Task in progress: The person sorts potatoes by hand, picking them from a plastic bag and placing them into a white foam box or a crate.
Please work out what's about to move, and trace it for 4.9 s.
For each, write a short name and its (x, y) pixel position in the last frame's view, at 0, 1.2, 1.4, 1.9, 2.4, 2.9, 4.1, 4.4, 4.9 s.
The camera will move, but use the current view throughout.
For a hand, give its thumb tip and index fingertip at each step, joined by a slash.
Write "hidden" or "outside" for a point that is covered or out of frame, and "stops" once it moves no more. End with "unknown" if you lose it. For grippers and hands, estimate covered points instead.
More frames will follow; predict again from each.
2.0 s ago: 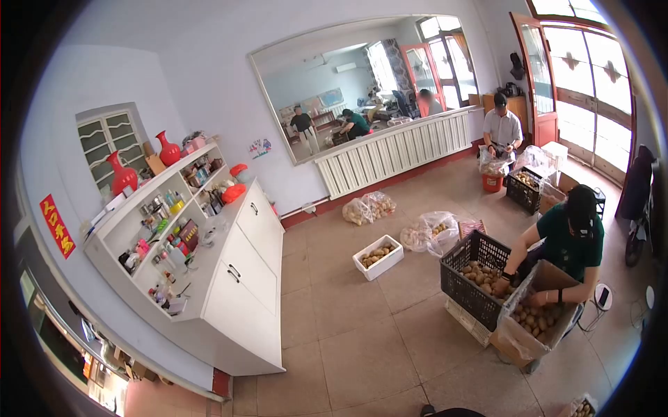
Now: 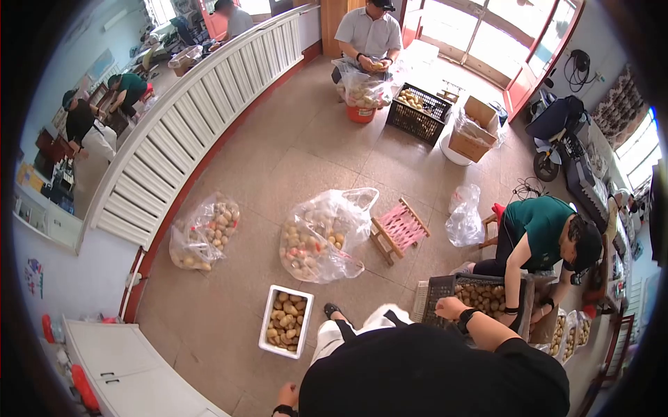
right hand: (437, 311)/(438, 308) (373, 188)/(372, 188) (361, 190)/(359, 189) (326, 232)/(322, 233) (315, 259)/(313, 262) (369, 294)/(367, 295) (389, 286)/(390, 287) (375, 286)/(375, 287) (336, 259)/(334, 260)

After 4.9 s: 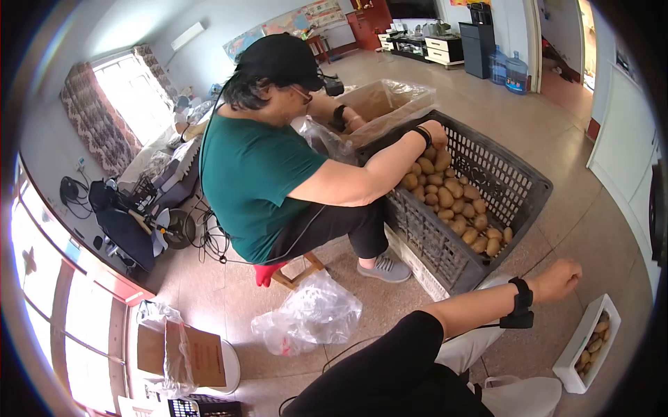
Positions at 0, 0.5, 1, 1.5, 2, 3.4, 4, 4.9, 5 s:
oval brown potato: hidden hidden hidden hidden hidden (605, 321) (569, 292) (568, 306) (568, 305)
long yellow potato: hidden hidden hidden hidden hidden (591, 351) (571, 313) (587, 298) (586, 298)
left hand: (573, 281)/(575, 279) (586, 295)/(587, 292) (589, 319)/(591, 318) (587, 318)/(586, 319) (587, 320)/(587, 320) (592, 287)/(591, 290) (579, 286)/(577, 288) (587, 286)/(581, 303) (586, 289)/(582, 300)
right hand: (541, 408)/(541, 407) outside outside outside outside (602, 328)/(605, 322) (582, 294)/(578, 294) (604, 302)/(593, 295) (602, 304)/(590, 300)

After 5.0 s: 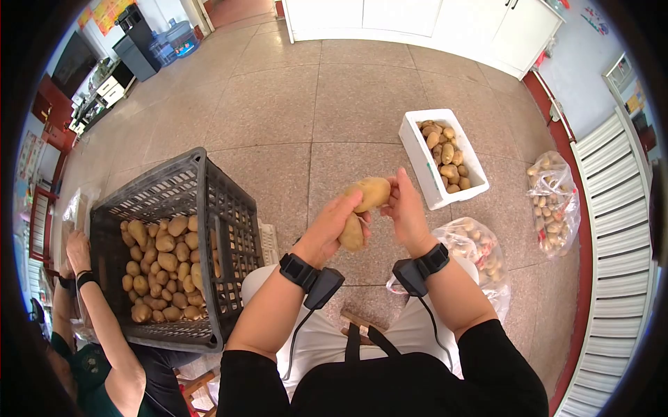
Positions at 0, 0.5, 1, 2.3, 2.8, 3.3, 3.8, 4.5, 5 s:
large clear plastic bag of potatoes: (472, 255) (472, 255) (472, 255) (472, 255) (472, 255) (472, 255) (472, 255) (475, 287) (462, 283)
left hand: (356, 191)/(368, 199) (362, 197)/(371, 194) (350, 189)/(362, 192) (193, 250)/(186, 243) (188, 264)/(185, 261) (156, 219)/(159, 213) unknown
right hand: (403, 172)/(381, 184) (386, 199)/(385, 183) (391, 210)/(391, 189) (396, 204)/(395, 191) (395, 199)/(393, 187) (391, 203)/(393, 191) unknown

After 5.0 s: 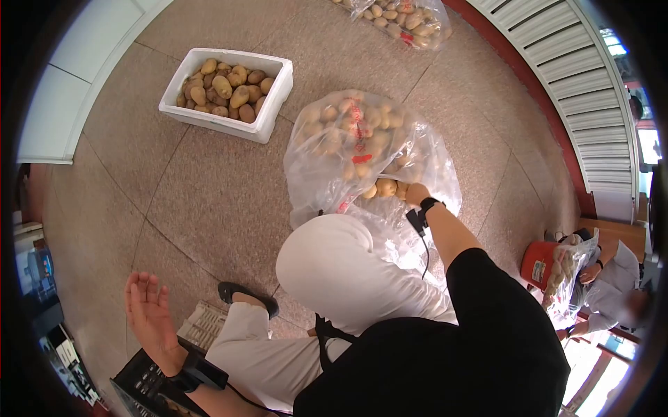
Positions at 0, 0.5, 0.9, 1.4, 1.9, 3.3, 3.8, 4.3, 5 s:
large clear plastic bag of potatoes: (369, 162) (371, 159) (355, 162) stops
plump yellow potato: hidden hidden hidden hidden hidden (401, 129) (142, 312) (160, 309) (138, 333)
oblong tan potato: hidden hidden hidden hidden hidden (414, 169) (191, 330) (196, 332) (171, 288)
left hand: (133, 286)/(136, 272) (134, 286)/(136, 271) (139, 280)/(141, 266) (144, 277)/(146, 262) (144, 275)/(148, 264) (134, 335)/(136, 326) (137, 339)/(141, 322) (149, 320)/(150, 300) (133, 342)/(136, 316)
right hand: (404, 193)/(408, 195) (420, 166)/(430, 164) (393, 182)/(405, 172) (389, 206)/(397, 192) (367, 204)/(373, 190) (402, 163)/(399, 114) (167, 336)/(140, 298) (175, 335)/(154, 297) (151, 282)/(155, 279)

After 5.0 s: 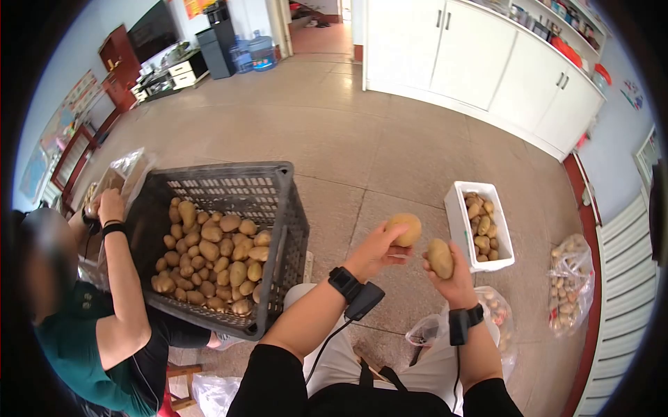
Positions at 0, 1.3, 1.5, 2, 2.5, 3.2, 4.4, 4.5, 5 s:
plump yellow potato: (403, 229) (375, 207) (380, 208) (381, 210) (383, 210) (294, 119) (234, 224) hidden hidden
oblong tan potato: (440, 257) (387, 240) (391, 242) (390, 245) (387, 245) (316, 200) hidden hidden hidden
left hand: (405, 227)/(409, 227) (371, 206)/(383, 205) (376, 206)/(385, 206) (382, 207)/(390, 211) (385, 213)/(391, 217) (289, 134)/(311, 132) (254, 223)/(248, 224) (248, 215)/(242, 215) (317, 243)/(304, 190)
right hand: (448, 244)/(435, 243) (401, 248)/(403, 237) (410, 246)/(409, 238) (419, 248)/(419, 239) (445, 266)/(451, 257) (447, 275)/(454, 265) (430, 265)/(438, 253) (430, 266)/(438, 254) (435, 268)/(441, 258)

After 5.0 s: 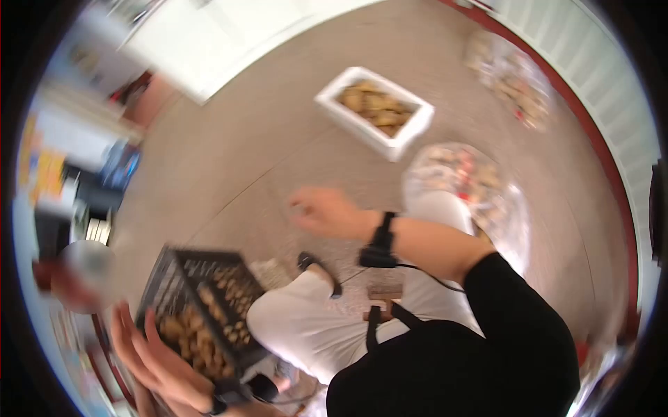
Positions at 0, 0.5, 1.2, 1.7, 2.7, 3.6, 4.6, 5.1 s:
large clear plastic bag of potatoes: (467, 196) (467, 196) (467, 217) (465, 220) (465, 220) (465, 220) (466, 216) (456, 198)
left hand: (136, 330)/(119, 308) (245, 213)/(244, 203) (273, 192)/(270, 188) (281, 187)/(279, 182) (272, 190)/(271, 188) (277, 188)/(274, 185) (287, 185)/(285, 181) (255, 210)/(258, 203)
right hand: (297, 218)/(295, 204) (484, 176)/(480, 175) (519, 232)/(525, 229) (489, 261)/(490, 260) (494, 257)/(508, 256) (464, 238)/(473, 232) (516, 220)/(515, 216) (481, 190)/(476, 181)

